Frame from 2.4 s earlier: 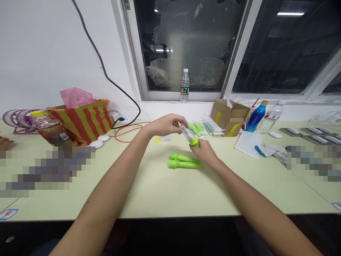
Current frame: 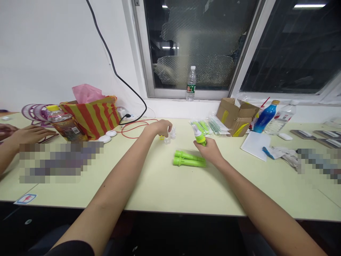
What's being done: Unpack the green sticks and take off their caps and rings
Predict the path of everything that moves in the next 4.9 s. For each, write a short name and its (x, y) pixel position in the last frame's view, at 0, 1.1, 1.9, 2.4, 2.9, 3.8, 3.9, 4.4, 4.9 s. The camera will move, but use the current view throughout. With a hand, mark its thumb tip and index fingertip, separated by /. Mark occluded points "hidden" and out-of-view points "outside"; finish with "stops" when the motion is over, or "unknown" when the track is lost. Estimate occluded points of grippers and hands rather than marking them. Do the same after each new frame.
small whitish inner cap: (197, 132) (195, 132) (175, 132) (173, 137) stops
left hand: (166, 137)/(169, 133) (192, 130)/(193, 126) (174, 130)/(174, 127) (173, 137)/(173, 134) (174, 136)/(174, 132) (198, 137)/(204, 127) (196, 138)/(203, 127) (197, 142)/(199, 133) (192, 135)/(193, 139)
right hand: (195, 142)/(201, 147) (195, 144)/(199, 148) (201, 144)/(203, 146) (200, 144)/(202, 146) (199, 144)/(202, 146) (198, 141)/(202, 135) stops

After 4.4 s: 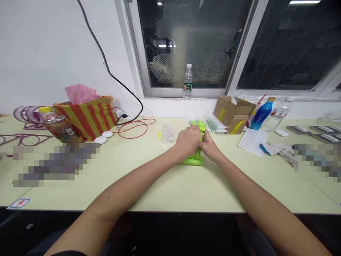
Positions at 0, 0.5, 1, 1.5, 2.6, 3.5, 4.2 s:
green plastic stick: (199, 144) (202, 147) (205, 148) (202, 146) (204, 148) (203, 149) (200, 147)
left hand: (194, 141)/(196, 131) (188, 134)/(190, 137) (195, 137)/(191, 139) (189, 127)/(188, 130) (154, 143)/(152, 146) (157, 142)/(159, 143) (160, 137)/(164, 134)

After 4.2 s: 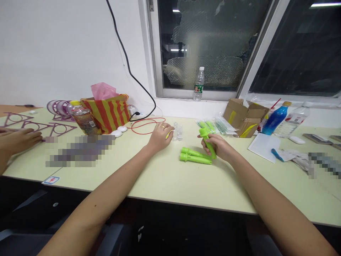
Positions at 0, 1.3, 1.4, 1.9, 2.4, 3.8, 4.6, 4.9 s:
green plastic stick: (209, 145) (193, 148) (193, 148) (192, 146) (212, 141) (216, 153) stops
green plastic stick: (196, 154) (192, 152) (192, 153) (191, 151) (208, 143) (209, 152) stops
green plastic stick: (196, 159) (189, 156) (190, 157) (189, 155) (204, 145) (203, 154) stops
left hand: (171, 133)/(174, 131) (192, 163)/(194, 143) (191, 162)/(195, 144) (189, 161)/(193, 139) (189, 157)/(189, 139) (204, 140)/(207, 137) stops
right hand: (206, 141)/(202, 139) (189, 162)/(189, 148) (190, 163)/(189, 146) (190, 160)/(192, 146) (202, 150)/(216, 138) (211, 141)/(206, 135) (210, 140)/(207, 134) (210, 136)/(208, 134)

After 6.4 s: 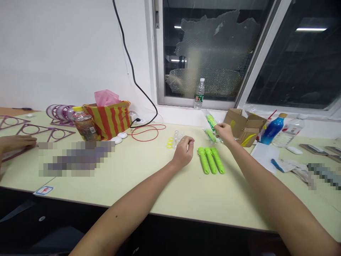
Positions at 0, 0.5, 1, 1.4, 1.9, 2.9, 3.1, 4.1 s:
green plastic stick with clear cap: (212, 124) (206, 141) (200, 146) (203, 151) (223, 155) (221, 158) (221, 158) (225, 160)
clear plastic wrapper: (212, 124) (206, 141) (200, 146) (204, 152) (224, 155) (222, 158) (222, 158) (228, 161)
left hand: (192, 142)/(194, 143) (193, 138)/(183, 126) (191, 137)/(187, 133) (195, 139)/(193, 136) (200, 144)/(197, 137) (196, 143)/(196, 142) (194, 143)/(195, 142) (195, 142)/(200, 141)
right hand: (214, 128)/(215, 129) (216, 151)/(213, 145) (208, 156)/(205, 144) (205, 161)/(201, 148) (219, 151)/(216, 155) (217, 155)/(214, 157) (216, 155)/(215, 159) (223, 158)/(217, 160)

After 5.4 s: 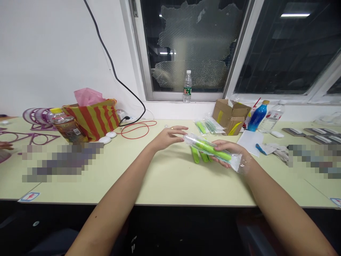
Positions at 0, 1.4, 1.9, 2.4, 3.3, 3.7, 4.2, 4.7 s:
green plastic stick with clear cap: (209, 149) (176, 158) (176, 158) (177, 157) (175, 154) (178, 153) (178, 150) (181, 158)
clear plastic wrapper: (216, 152) (214, 122) (212, 126) (210, 126) (214, 127) stops
left hand: (184, 141)/(188, 136) (180, 132)/(183, 132) (181, 133)/(184, 133) (181, 132)/(184, 133) (174, 124)/(172, 131) (175, 124)/(169, 132) stops
right hand: (214, 150)/(210, 153) (214, 115)/(217, 116) (211, 120)/(216, 116) (209, 128)/(212, 122) (172, 165)/(171, 163) (173, 163)/(170, 159) (176, 156)/(177, 156) (175, 152)/(172, 161)

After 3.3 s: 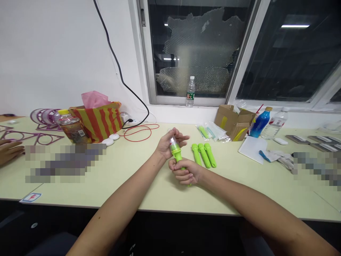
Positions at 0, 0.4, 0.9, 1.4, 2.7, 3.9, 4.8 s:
green plastic stick with clear cap: (178, 158) (181, 157) (181, 154) (184, 162) (185, 158) stops
right hand: (175, 169)/(173, 167) (176, 168)/(173, 164) (179, 160)/(180, 160) (179, 156)/(175, 165) (180, 153)/(179, 157) (183, 149)/(180, 157) (180, 154)/(185, 155)

